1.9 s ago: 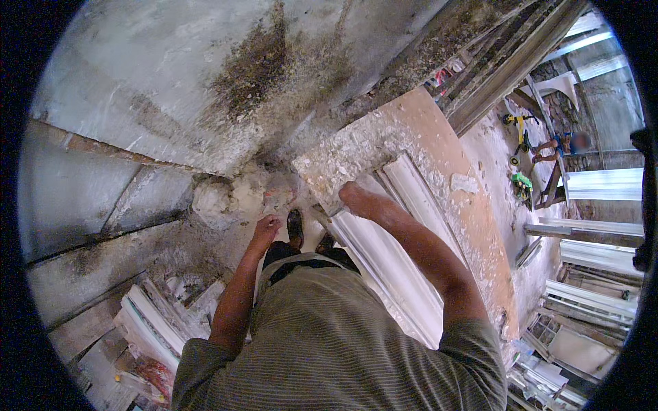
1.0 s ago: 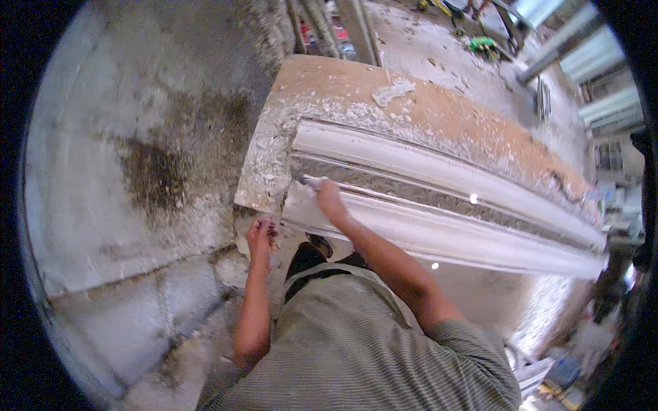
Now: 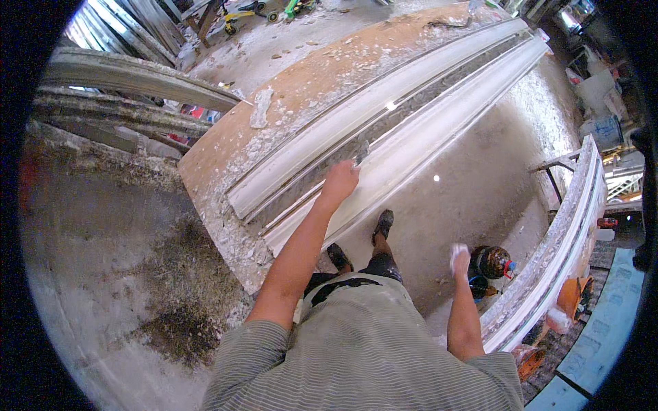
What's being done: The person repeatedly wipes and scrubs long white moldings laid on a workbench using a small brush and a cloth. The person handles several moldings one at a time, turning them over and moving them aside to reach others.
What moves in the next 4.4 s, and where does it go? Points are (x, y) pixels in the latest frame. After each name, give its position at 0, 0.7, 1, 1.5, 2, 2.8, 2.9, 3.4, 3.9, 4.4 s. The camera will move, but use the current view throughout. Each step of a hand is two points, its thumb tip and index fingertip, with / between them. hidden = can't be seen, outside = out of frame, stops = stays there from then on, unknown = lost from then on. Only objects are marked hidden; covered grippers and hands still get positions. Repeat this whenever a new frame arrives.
small metal putty knife: (359, 157) (415, 120) (375, 149) (444, 96) (296, 204) (366, 147) (390, 128) (419, 113) (471, 74) (455, 96)
left hand: (354, 172)/(348, 166) (398, 131)/(402, 124) (361, 160)/(369, 147) (432, 103)/(433, 98) (292, 214)/(290, 205) (366, 157)/(358, 153) (390, 135)/(382, 133) (424, 114)/(414, 111) (469, 79)/(463, 76) (449, 104)/(456, 97)
right hand: (454, 250)/(455, 251) (453, 260)/(454, 265) (476, 230)/(471, 233) (454, 280)/(452, 281) (428, 298)/(427, 298) (464, 243)/(462, 240) (474, 225)/(473, 219) (491, 226)/(489, 227) (495, 238)/(493, 239) (509, 193)/(506, 193)

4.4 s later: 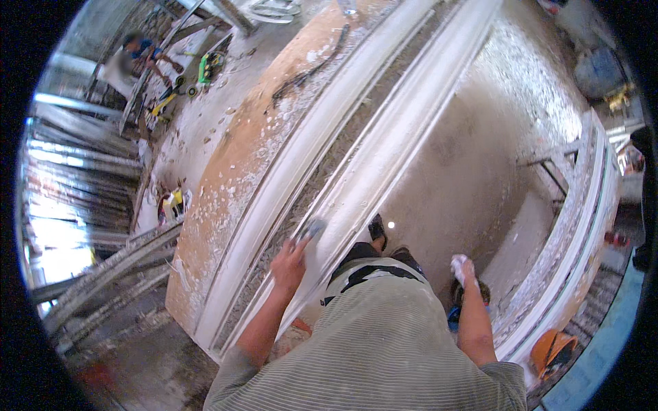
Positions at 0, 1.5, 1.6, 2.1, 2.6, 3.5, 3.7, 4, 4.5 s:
small metal putty knife: (309, 232) (342, 227) (332, 259) (342, 242) (379, 191) (359, 148) (338, 183) (365, 141) (323, 193)
left hand: (300, 253)/(306, 239) (334, 249)/(340, 232) (322, 278)/(329, 264) (334, 270)/(341, 252) (369, 220)/(376, 199) (352, 163)/(348, 157) (334, 193)/(330, 187) (362, 150)/(357, 147) (323, 204)/(319, 203)
right hand: (455, 263)/(454, 259) (465, 241)/(464, 240) (461, 230)/(460, 226) (461, 235)/(462, 234) (455, 230)/(455, 227) (459, 187)/(459, 180) (478, 168)/(476, 157) (485, 238)/(485, 242) (483, 232)/(481, 233)

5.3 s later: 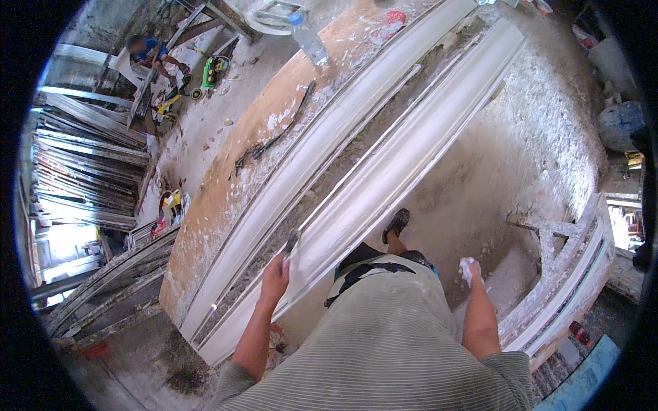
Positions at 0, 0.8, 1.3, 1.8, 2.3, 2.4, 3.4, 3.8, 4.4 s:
small metal putty knife: (290, 246) (335, 196) (474, 48) (478, 47) (484, 36) (489, 31) (496, 25) (496, 24) hidden
left hand: (290, 258)/(286, 251) (327, 212)/(329, 198) (468, 53)/(466, 49) (472, 55)/(470, 51) (479, 40)/(478, 38) (483, 36)/(482, 32) (491, 31)/(490, 27) (492, 29)/(490, 25) (521, 29)/(516, 30)
right hand: (461, 263)/(460, 263) (451, 283)/(450, 282) (487, 256)/(487, 257) (533, 174)/(533, 172) (545, 186)/(544, 192) (549, 174)/(549, 178) (562, 166)/(562, 167) (557, 137)/(556, 139) (538, 57)/(531, 58)

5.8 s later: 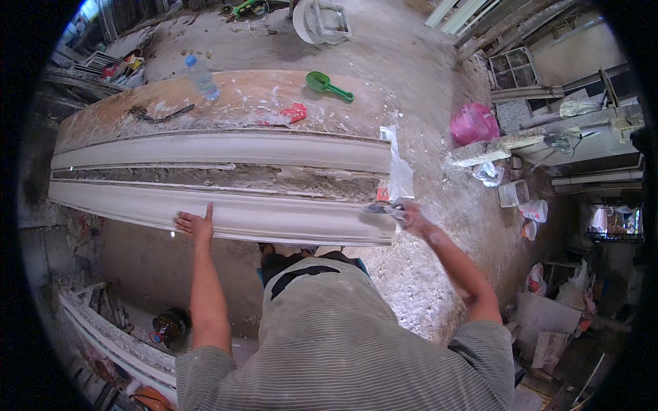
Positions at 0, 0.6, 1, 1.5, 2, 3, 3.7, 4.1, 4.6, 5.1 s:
small metal putty knife: (382, 210) (363, 197) (384, 211) (351, 200) (346, 200) (219, 188) (207, 183) (208, 183) (148, 184) (103, 178)
left hand: (210, 205)/(177, 213) (214, 205)/(180, 213) (214, 205)/(179, 213) (214, 204)/(179, 212) (216, 204)/(181, 212) (223, 206)/(184, 212) (194, 296)/(190, 299) (215, 318)/(214, 316) (201, 310)/(204, 310) (165, 297)/(168, 299)
right hand: (392, 218)/(384, 210) (362, 206)/(358, 196) (381, 213)/(379, 198) (352, 212)/(350, 203) (350, 208)/(351, 200) (237, 197)/(242, 196) (214, 192)/(224, 190) (220, 192)/(215, 183) (158, 188)/(156, 183) (111, 180)/(110, 177)

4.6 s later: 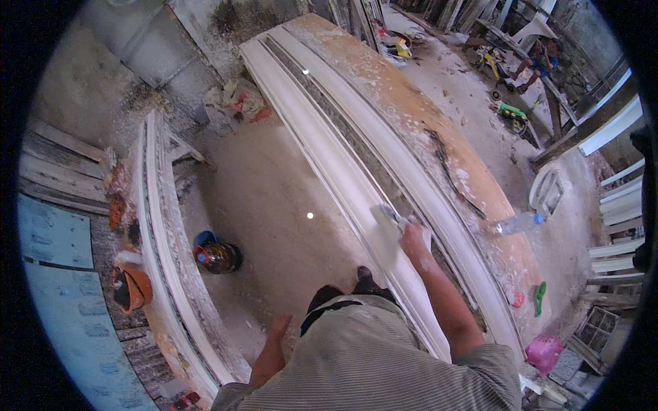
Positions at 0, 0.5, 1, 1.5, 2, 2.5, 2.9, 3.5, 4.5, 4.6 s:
small metal putty knife: (393, 216) (334, 128) (299, 82) (269, 55) (269, 54) (269, 54) (254, 44) (273, 34) (268, 50) (266, 48)
left hand: (292, 315)/(291, 314) (269, 269)/(267, 270) (231, 210)/(234, 213) (216, 152)/(220, 156) (221, 114)/(223, 118) (214, 111)/(216, 113) (216, 112)/(219, 116) (219, 103)/(221, 107) (256, 54)/(257, 56) (256, 55)/(256, 57)
right hand: (401, 234)/(401, 226) (341, 143)/(342, 139) (302, 90)/(306, 88) (273, 61)/(275, 60) (264, 50)/(266, 51) (273, 52)/(278, 51) (255, 43)/(259, 44) (273, 37)/(276, 35) (268, 52)/(273, 48) (267, 53)/(269, 48)

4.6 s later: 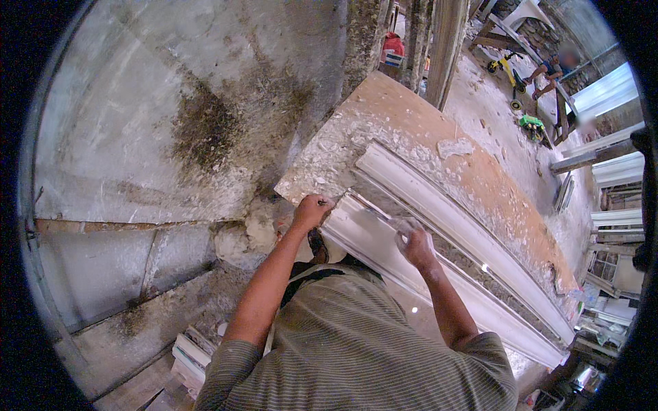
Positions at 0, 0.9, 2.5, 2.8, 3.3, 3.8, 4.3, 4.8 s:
small metal putty knife: (382, 217) (349, 243) (319, 222) (294, 210) (319, 224) (400, 270) (375, 265) (405, 262)
left hand: (332, 207)/(327, 204) (306, 236)/(312, 237) (280, 232)/(277, 221) (295, 217)/(299, 217) (301, 229)/(309, 219) (384, 269)/(390, 261) (356, 257)/(371, 256) (397, 263)/(394, 256)
right hand: (398, 234)/(396, 221) (362, 256)/(360, 247) (324, 231)/(329, 233) (306, 250)/(315, 232) (385, 288)/(384, 280) (383, 290)/(381, 279) (355, 344)/(356, 339) (368, 342)/(367, 337)

